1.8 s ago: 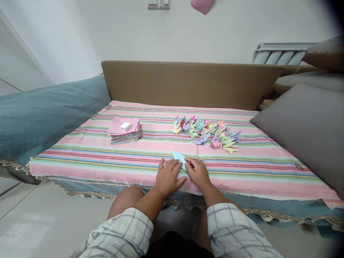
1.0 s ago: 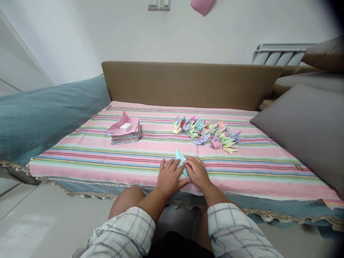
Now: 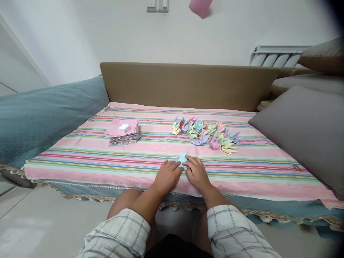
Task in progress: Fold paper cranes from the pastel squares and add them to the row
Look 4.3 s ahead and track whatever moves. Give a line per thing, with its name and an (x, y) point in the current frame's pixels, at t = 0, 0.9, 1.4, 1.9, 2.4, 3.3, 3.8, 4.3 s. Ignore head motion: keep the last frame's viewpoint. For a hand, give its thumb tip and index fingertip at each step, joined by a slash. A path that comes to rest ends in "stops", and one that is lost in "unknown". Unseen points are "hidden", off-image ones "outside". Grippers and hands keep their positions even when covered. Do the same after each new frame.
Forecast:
left hand: (181, 173)/(184, 169) (176, 168)/(180, 166) (179, 170)/(181, 167) (179, 166)/(180, 165) (179, 168)/(181, 166) (178, 164)/(177, 167) (176, 165)/(180, 164) (176, 168)/(182, 166)
right hand: (189, 168)/(182, 165) (186, 169)/(181, 164) (188, 169)/(184, 167) (186, 167)/(183, 165) (186, 167)/(184, 167) (184, 165)/(184, 167) (185, 164)/(184, 163) (189, 166)/(182, 163)

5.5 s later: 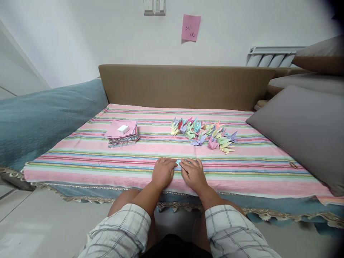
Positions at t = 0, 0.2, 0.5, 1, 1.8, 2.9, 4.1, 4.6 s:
light blue origami paper: (178, 164) (178, 164) (180, 164) (183, 164) (181, 155) (180, 162) stops
left hand: (174, 167)/(179, 167) (173, 168)/(178, 167) (176, 169)/(182, 164) (180, 166)/(179, 166) (181, 156)/(180, 156) (182, 163)/(179, 164) (182, 163)/(181, 164) (180, 163)/(183, 163)
right hand: (182, 169)/(178, 164) (182, 168)/(179, 165) (183, 168)/(178, 165) (190, 163)/(185, 162) (192, 159)/(192, 154) (183, 162)/(184, 160) (183, 163)/(182, 163) (183, 163)/(183, 162)

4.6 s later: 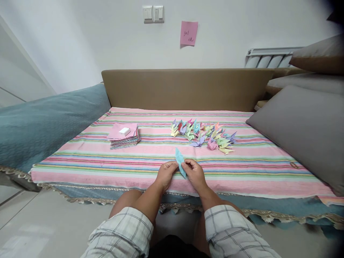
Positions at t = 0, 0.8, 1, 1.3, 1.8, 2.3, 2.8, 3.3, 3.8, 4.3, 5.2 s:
left hand: (180, 163)/(182, 164) (180, 165)/(184, 164) (179, 165)/(183, 164) (179, 165)/(183, 165) (179, 164)/(183, 165) (178, 164)/(181, 167) (179, 165)/(180, 168) (182, 167)/(181, 167) (180, 167)/(179, 167) (181, 166)/(179, 167) (181, 163)/(176, 160)

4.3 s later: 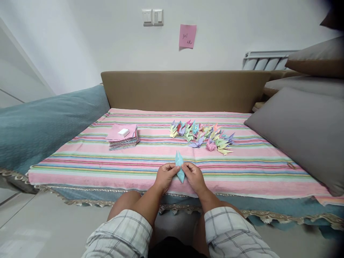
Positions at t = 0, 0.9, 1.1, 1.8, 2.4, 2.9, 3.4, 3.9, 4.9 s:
left hand: (180, 167)/(178, 168) (180, 164)/(175, 161) (178, 167)/(175, 166) (178, 170)/(180, 163) (178, 169)/(178, 160) (178, 171)/(179, 160) (175, 175)/(181, 169) (177, 173)/(179, 169) (177, 166)/(176, 170)
right hand: (182, 166)/(180, 168) (181, 165)/(183, 161) (181, 166)/(181, 165) (182, 168)/(180, 164) (182, 168)/(179, 160) (182, 168)/(179, 160) (184, 169)/(179, 169) (184, 174)/(180, 170) (182, 166)/(183, 168)

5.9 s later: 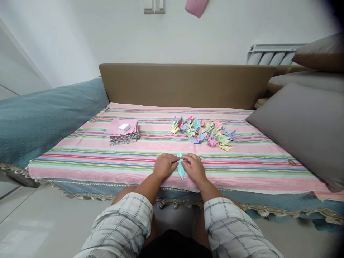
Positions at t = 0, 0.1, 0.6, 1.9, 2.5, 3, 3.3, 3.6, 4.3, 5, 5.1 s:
light blue origami paper: (181, 166) (181, 165) (180, 165) (180, 165) (180, 165) (180, 158) (178, 157) (178, 160) (178, 166) stops
left hand: (178, 163)/(181, 159) (178, 163)/(181, 158) (178, 163)/(180, 159) (177, 164)/(177, 156) (176, 164)/(176, 158) (178, 156)/(177, 154) (179, 155)/(178, 155) (177, 155)/(177, 157) (175, 163)/(176, 165) (175, 170)/(179, 162) (176, 169)/(179, 163)
right hand: (183, 162)/(181, 158) (182, 162)/(181, 158) (183, 161)/(180, 158) (183, 161)/(182, 156) (182, 162)/(182, 157) (179, 154)/(182, 150) (180, 154)/(177, 152) (179, 156)/(178, 154) (179, 161)/(177, 159) (182, 166)/(177, 164) (182, 166)/(177, 164)

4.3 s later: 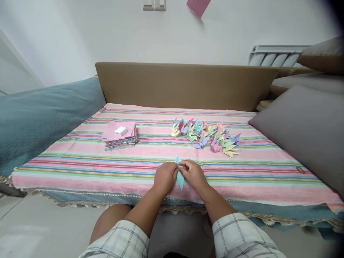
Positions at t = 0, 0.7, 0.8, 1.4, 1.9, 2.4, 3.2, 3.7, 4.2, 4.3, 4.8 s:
light blue origami paper: (180, 173) (180, 172) (180, 172) (178, 164) stops
left hand: (177, 169)/(177, 172) (176, 178)/(181, 169) (177, 177)/(181, 170) (178, 169)/(178, 172) (176, 168)/(175, 169) (176, 169)/(178, 167) (176, 169)/(178, 163) (176, 168)/(176, 159) (176, 169)/(177, 159) (176, 170)/(176, 157) (180, 169)/(172, 154)

